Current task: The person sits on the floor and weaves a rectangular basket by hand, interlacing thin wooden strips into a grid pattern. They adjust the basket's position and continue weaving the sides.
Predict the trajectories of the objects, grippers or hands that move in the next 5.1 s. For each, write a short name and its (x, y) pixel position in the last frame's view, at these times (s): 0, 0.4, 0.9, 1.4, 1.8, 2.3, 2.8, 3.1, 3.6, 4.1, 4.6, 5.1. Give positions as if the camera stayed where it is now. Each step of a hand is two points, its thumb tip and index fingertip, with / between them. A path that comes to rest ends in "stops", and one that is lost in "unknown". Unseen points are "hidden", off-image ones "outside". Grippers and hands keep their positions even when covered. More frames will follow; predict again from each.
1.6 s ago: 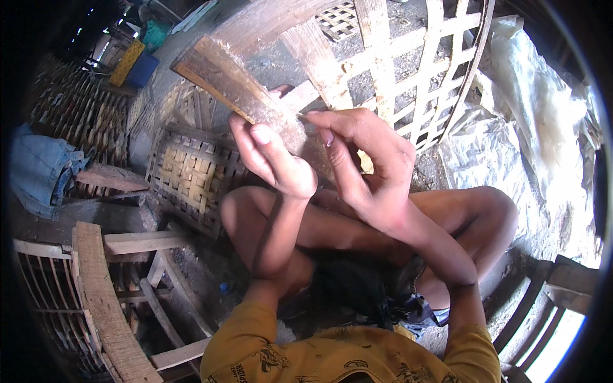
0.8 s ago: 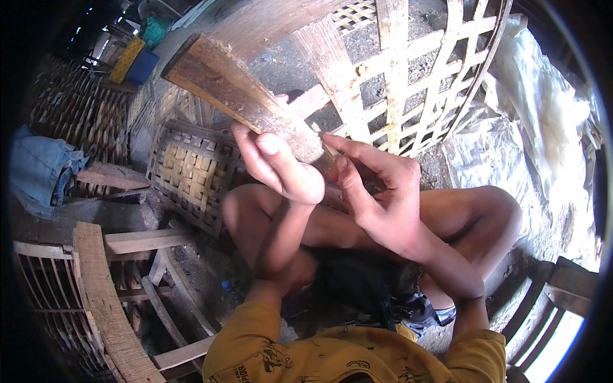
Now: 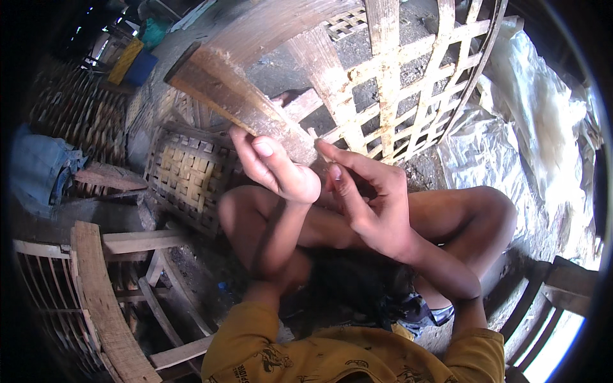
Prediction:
wood-framed woven lattice panel: (364, 77) (365, 75) (358, 90) (359, 90) (362, 89) (367, 85) (374, 76) (376, 76) (370, 70) (370, 75) (365, 72) (379, 72)
small thin wooden stick: (319, 146) (329, 146) (318, 153) (321, 153) (317, 149) (324, 147) (323, 129) (301, 128) (324, 126) (350, 127) (342, 154) (345, 142)
left hand: (249, 138)/(251, 101) (250, 141)/(247, 97) (240, 163)/(214, 101) (241, 159)/(216, 104) (237, 172)/(226, 103) (248, 152)/(253, 105) (259, 155)/(249, 108) (262, 156)/(240, 111) (259, 151)/(262, 99) (253, 132)/(251, 87) (295, 145)/(315, 115) (336, 164)/(336, 146)
right hand: (338, 168)/(322, 143) (349, 164)/(334, 141) (360, 171)/(333, 151) (343, 163)/(325, 144) (337, 159)/(314, 140) (354, 154)/(334, 140) (364, 148)/(345, 126) (350, 148)/(328, 127) (353, 138)/(340, 125) (375, 145)/(359, 127) (368, 161)/(349, 144) (376, 155)/(354, 143)

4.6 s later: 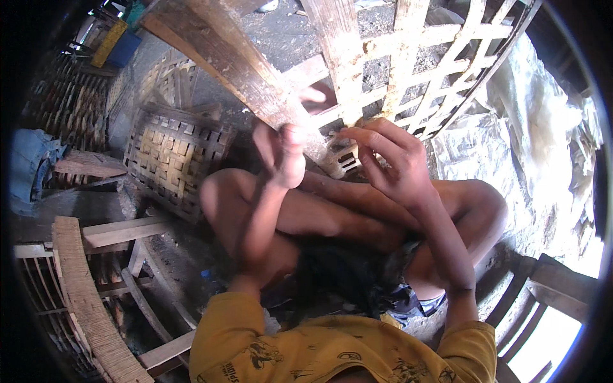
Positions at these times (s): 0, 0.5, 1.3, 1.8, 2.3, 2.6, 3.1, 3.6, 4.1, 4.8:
wood-framed woven lattice panel: (369, 53) (380, 55) (380, 55) (379, 59) (370, 60) (373, 64) (371, 62) (369, 59) (366, 58) (360, 62)
small thin wooden stick: (334, 140) (338, 127) (338, 134) (345, 131) (337, 129) (335, 133) (324, 138) (334, 130) (326, 140) (325, 137)
left hand: (286, 129)/(307, 97) (327, 151)/(327, 131) (331, 150)/(330, 121) (322, 156)/(332, 110) (326, 132)/(330, 122) (316, 147)/(321, 115) (301, 136)/(317, 119) (302, 131)/(322, 115) (289, 127)/(320, 115) (309, 122)/(312, 106)
right hand: (361, 148)/(343, 129) (371, 143)/(349, 129) (369, 149)/(347, 134) (378, 145)/(358, 130) (374, 144)/(355, 130) (376, 142)/(360, 130) (352, 159)/(336, 143) (366, 138)/(349, 123) (356, 142)/(336, 135) (350, 151)/(331, 138)

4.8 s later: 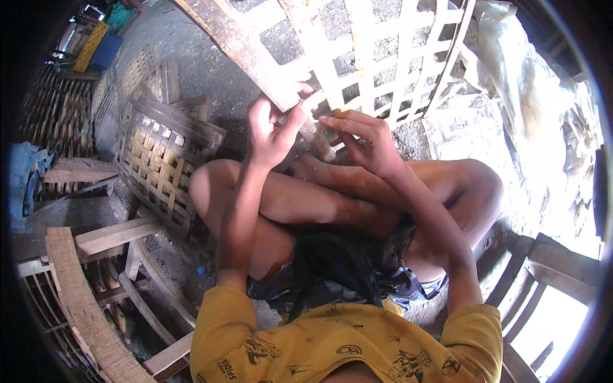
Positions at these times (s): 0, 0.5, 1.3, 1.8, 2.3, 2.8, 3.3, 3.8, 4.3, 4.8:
wood-framed woven lattice panel: (350, 43) (349, 50) (351, 51) (352, 48) (349, 45) (343, 47) (350, 50) (350, 54) stops
small thin wooden stick: (316, 121) (322, 118) (324, 124) (321, 114) (318, 117) (329, 134) (325, 127) (322, 130) (330, 134) (323, 134)
left hand: (299, 105)/(302, 89) (308, 105)/(303, 78) (299, 100)/(309, 86) (297, 96)/(307, 79) (296, 96)/(307, 82) (293, 94)/(301, 79) stops
right hand: (343, 134)/(323, 120) (348, 128)/(331, 120) (346, 129)/(330, 121) (342, 122)/(332, 115) (339, 127)/(326, 120) (345, 132)/(332, 128) (343, 134)/(330, 127) (340, 141)/(328, 132) (347, 145)/(333, 138) (334, 135)/(329, 131)

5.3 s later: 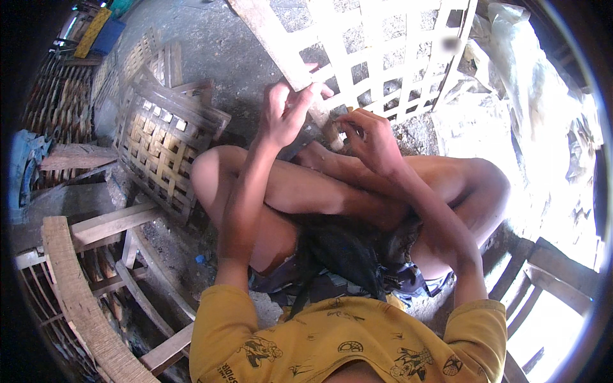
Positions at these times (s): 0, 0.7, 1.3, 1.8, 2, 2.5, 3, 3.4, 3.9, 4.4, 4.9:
wood-framed woven lattice panel: (369, 43) (368, 43) (363, 42) (353, 43) (354, 46) (359, 51) (354, 47) (355, 47) (358, 46) (363, 50) (357, 46)
small thin wooden stick: (334, 122) (332, 119) (335, 122) (338, 133) (335, 120) (339, 131) (341, 130) (342, 130) (344, 129) (390, 78) (353, 107)
yellow-brown sandpaper scrap: (351, 110) (351, 110) (352, 111) (347, 114) (346, 115) (344, 123) (347, 131) (347, 130) (351, 118) (361, 92) (354, 94)
left hand: (314, 85)/(318, 69) (313, 82)/(316, 67) (309, 80)/(310, 66) (301, 73)/(303, 61) (299, 77)/(301, 64) (302, 74)/(305, 60) (297, 66)/(303, 57) (296, 63)/(304, 57) (314, 86)/(319, 82) (343, 143)/(352, 123) (343, 145)/(341, 134)
right hand: (346, 127)/(342, 120) (344, 131)/(337, 123) (353, 133)/(341, 124) (351, 141)/(339, 135) (348, 133)/(338, 125) (354, 139)/(339, 131) (355, 143)/(347, 144) (357, 141)/(344, 134) (362, 133)/(352, 130) (376, 93)/(386, 75) (340, 109)/(350, 89)

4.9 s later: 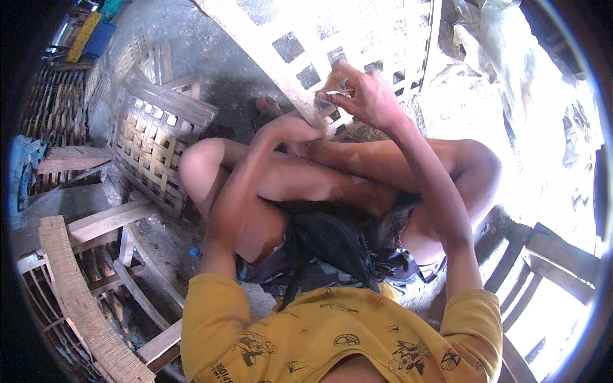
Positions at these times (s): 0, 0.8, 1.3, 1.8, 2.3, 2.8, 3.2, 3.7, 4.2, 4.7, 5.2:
wood-framed woven lattice panel: (340, 34) (368, 31) (366, 35) (369, 34) (367, 36) (368, 32) (367, 34) (379, 35) (372, 33) (373, 33) (367, 31)
small thin wooden stick: (335, 92) (347, 77) (344, 77) (348, 75) (346, 78) (345, 75) (344, 76) (351, 79) (347, 79) stops
yellow-brown sandpaper scrap: (336, 79) (345, 70) (343, 68) (346, 67) (344, 69) (342, 67) (341, 68) (347, 70) (342, 70) stops
left hand: (329, 132)/(328, 122) (329, 107)/(326, 93) (334, 102)/(326, 85) (330, 106)/(321, 97) (329, 109)/(323, 89) (331, 99)/(320, 79) (330, 116)/(322, 93) (335, 121)/(327, 105) (333, 119)/(334, 102) (333, 128)/(341, 98) (328, 117)/(326, 95)
right hand: (322, 94)/(332, 74) (329, 81)/(346, 65) (329, 80)/(345, 65) (329, 79)/(346, 65) (328, 80)/(347, 67) (328, 78)/(346, 64) (328, 79)/(344, 65) (335, 78)/(350, 60) (330, 79)/(344, 62) stops

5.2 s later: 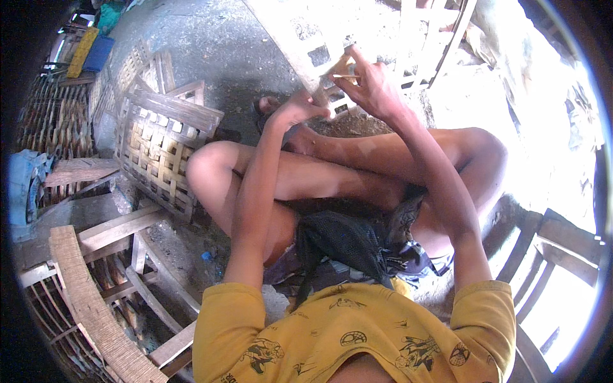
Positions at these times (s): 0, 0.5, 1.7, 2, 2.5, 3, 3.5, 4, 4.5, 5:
wood-framed woven lattice panel: (364, 27) (367, 25) (361, 7) outside outside outside outside outside (349, 8) (358, 20)
small thin wooden stick: (346, 77) (347, 77) (347, 80) (344, 76) (338, 50) outside (326, 34) (438, 83) (507, 15) (488, 21)
yellow-brown sandpaper scrap: (341, 66) (342, 67) (342, 69) (344, 70) (345, 47) outside hidden hidden hidden hidden
left hand: (332, 114)/(328, 92) (336, 118)/(331, 97) (334, 104)/(327, 92) (330, 89)/(325, 74) (309, 28)/(321, 30) (281, 37)/(330, 28) (288, 36)/(331, 28) (234, 23)/(264, 36) (231, 34)/(264, 34) (233, 25)/(266, 32)
right hand: (333, 77)/(344, 57) (335, 78)/(344, 53) (340, 81)/(348, 59) (334, 84)/(348, 67) (416, 41)/(403, 22) (345, 15)/outside (355, 45)/(344, 34) (439, 95)/(440, 84) (503, 25)/(501, 21) (489, 33)/(484, 39)

